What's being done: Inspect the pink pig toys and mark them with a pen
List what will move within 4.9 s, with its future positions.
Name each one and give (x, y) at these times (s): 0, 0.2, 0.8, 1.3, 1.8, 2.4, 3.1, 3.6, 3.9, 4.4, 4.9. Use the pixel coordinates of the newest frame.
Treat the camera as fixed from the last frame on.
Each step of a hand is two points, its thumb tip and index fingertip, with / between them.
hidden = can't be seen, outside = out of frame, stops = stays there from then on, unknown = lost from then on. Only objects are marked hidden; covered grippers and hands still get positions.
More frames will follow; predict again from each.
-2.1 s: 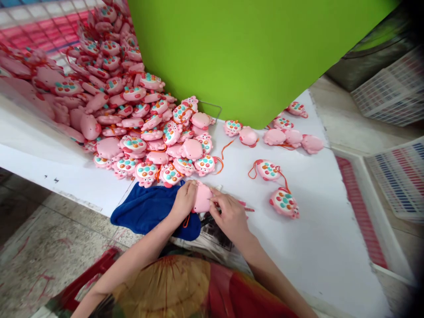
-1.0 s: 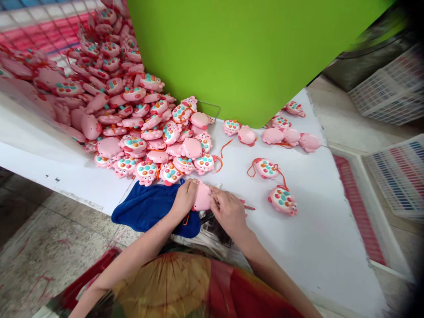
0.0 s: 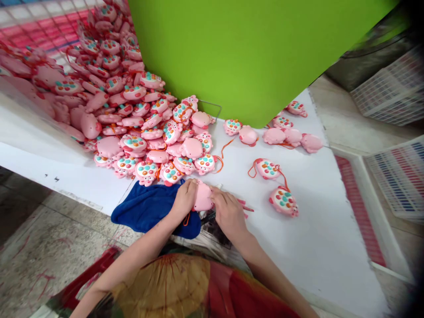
pink pig toy: (203, 197) (203, 197) (205, 197) (246, 228) (241, 230) stops
thin red-handled knife: (239, 206) (239, 205) (241, 205) (263, 237) (273, 247) (279, 250) (279, 249) (280, 255) stops
left hand: (196, 180)/(198, 189) (196, 180)/(198, 189) (201, 182)/(202, 190) (253, 229)/(249, 214) (248, 246)/(245, 217) (244, 243)/(243, 215) stops
right hand: (216, 200)/(208, 197) (216, 200)/(209, 197) (220, 202)/(214, 201) (262, 237)/(255, 234) (256, 236)/(249, 234) (250, 233)/(245, 234) (249, 233)/(247, 235) (249, 232)/(247, 231) (250, 235)/(246, 234) (248, 232)/(247, 232) (248, 232)/(246, 229)

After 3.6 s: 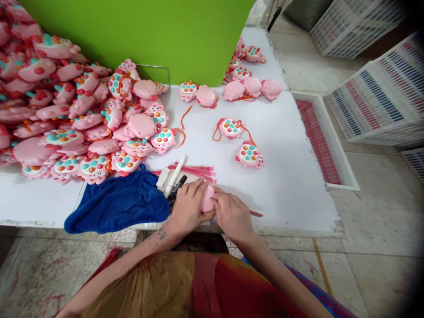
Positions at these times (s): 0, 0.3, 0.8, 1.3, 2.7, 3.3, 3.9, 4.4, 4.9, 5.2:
thin red-handled knife: (244, 209) (243, 210) (244, 211) (244, 212) (242, 213) (242, 212) (241, 214) (232, 194) (246, 208) (223, 189)
left hand: (212, 209)/(208, 184) (214, 210)/(208, 184) (212, 210)/(208, 184) (212, 210)/(208, 184) (211, 210)/(206, 184) (212, 210)/(206, 184) (211, 210)/(207, 183) (216, 213)/(205, 181) (215, 211)/(202, 178) (213, 212)/(192, 175)
right hand: (215, 198)/(214, 198) (215, 200)/(214, 201) (214, 199)/(214, 198) (214, 198)/(214, 196) (214, 199)/(213, 198) (213, 198)/(213, 198) (215, 202)/(212, 201) (221, 195)/(219, 182) (214, 201)/(212, 181) (228, 190)/(226, 173)

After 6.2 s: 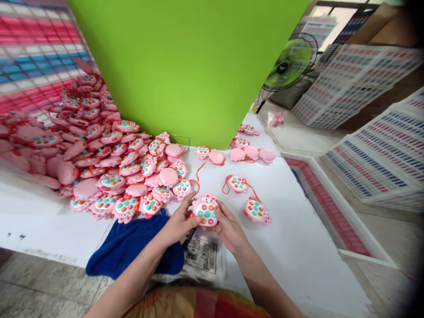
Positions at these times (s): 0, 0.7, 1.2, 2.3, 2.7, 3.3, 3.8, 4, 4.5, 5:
pink pig toy: (205, 212) (205, 208) (197, 199) (176, 204) (174, 204) (188, 232) (216, 248) (218, 247) (202, 226) (205, 227)
black marker pen: (189, 237) (189, 237) (189, 237) (189, 237) (189, 237) (214, 221) (225, 217) (226, 214) (253, 201) (236, 221)
left hand: (202, 217)/(197, 193) (216, 223)/(196, 187) (197, 201)/(189, 181) (181, 208)/(174, 197) (180, 209)/(173, 196) (190, 246)/(193, 224) (217, 265)/(223, 247) (223, 269)/(227, 248) (206, 226)/(203, 218) (213, 228)/(204, 215)
right hand: (215, 206)/(208, 201) (210, 203)/(206, 198) (216, 203)/(209, 193) (196, 231)/(190, 234) (200, 231)/(193, 231) (213, 225)/(210, 221) (206, 217)/(211, 221) (207, 211)/(212, 221) (244, 196)/(239, 192) (218, 219)/(218, 217)

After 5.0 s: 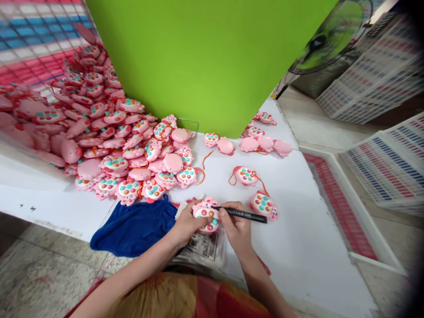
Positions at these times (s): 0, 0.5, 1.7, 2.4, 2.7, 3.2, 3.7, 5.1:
pink pig toy: (207, 216) (207, 216) (208, 215) (223, 206) (238, 184) (250, 157) stops
pink pig toy: (186, 176) (186, 176) (186, 176) (186, 176) (186, 176) (186, 176) (187, 174) (209, 199)
black marker pen: (241, 214) (239, 217) (244, 216) (246, 207) (267, 212) (229, 216) (210, 224) (206, 231)
left hand: (215, 219)/(207, 205) (218, 219)/(207, 203) (215, 216)/(206, 202) (206, 208)/(200, 193) (206, 211)/(201, 196) (202, 218)/(211, 213) (195, 196)/(195, 189) (205, 195)/(203, 180)
right hand: (222, 210)/(222, 208) (219, 211)/(219, 207) (229, 207)/(230, 195) (235, 198)/(239, 184) (251, 196)/(249, 186) (213, 212)/(213, 215) (210, 213)/(213, 217) (215, 198)/(211, 189)

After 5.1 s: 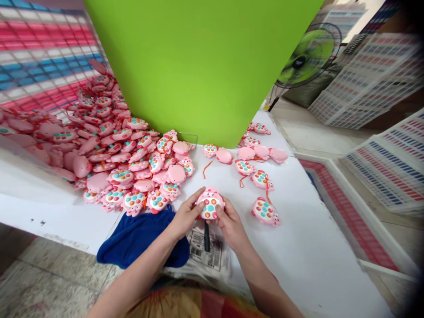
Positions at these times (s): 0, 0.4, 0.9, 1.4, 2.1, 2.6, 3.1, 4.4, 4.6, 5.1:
pink pig toy: (210, 205) (209, 208) (224, 198) (246, 181) stops
pink pig toy: (176, 174) (176, 174) (176, 174) (201, 189) (211, 209) (218, 203) (230, 190) stops
pink pig toy: (170, 190) (170, 190) (170, 190) (170, 190) (170, 190) (170, 190) (188, 189) (209, 209) (195, 197) (195, 205)
black marker pen: (207, 235) (207, 235) (207, 235) (207, 235) (207, 235) (207, 235) (207, 235) (207, 235) (207, 235) (210, 224)
left hand: (206, 202)/(204, 188) (216, 221)/(203, 189) (199, 194)/(196, 176) (203, 197)/(202, 179) (209, 207)/(206, 191) (207, 214)/(203, 190) (189, 191)/(188, 184) (217, 225)/(203, 189) (201, 206)/(187, 179) (198, 203)/(192, 191)
right hand: (217, 205)/(213, 196) (225, 203)/(212, 197) (233, 195)/(230, 192) (210, 210)/(215, 189) (221, 204)/(213, 199) (223, 200)/(222, 193) (208, 212)/(213, 192) unknown

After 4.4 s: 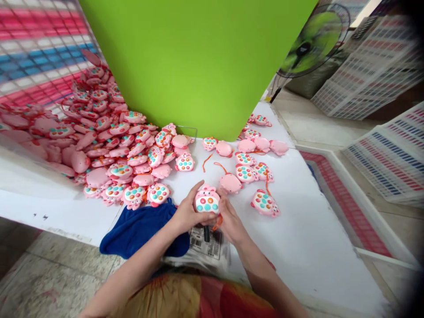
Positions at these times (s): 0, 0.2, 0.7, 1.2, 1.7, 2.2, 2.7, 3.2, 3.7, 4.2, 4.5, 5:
pink pig toy: (207, 201) (193, 190) (194, 198) (216, 230) (214, 222) (228, 239) (212, 218) (211, 217) stops
black marker pen: (206, 231) (206, 231) (209, 216) (222, 198) (220, 202) (233, 207) (254, 196) (249, 211) (246, 213) (245, 213) (243, 211) (250, 210)
left hand: (216, 217)/(203, 182) (200, 198)/(186, 172) (197, 196)/(191, 184) (217, 245)/(224, 227) (213, 231)/(215, 221) (229, 253)/(230, 237) (218, 218)/(215, 211) (219, 216)/(212, 205) stops

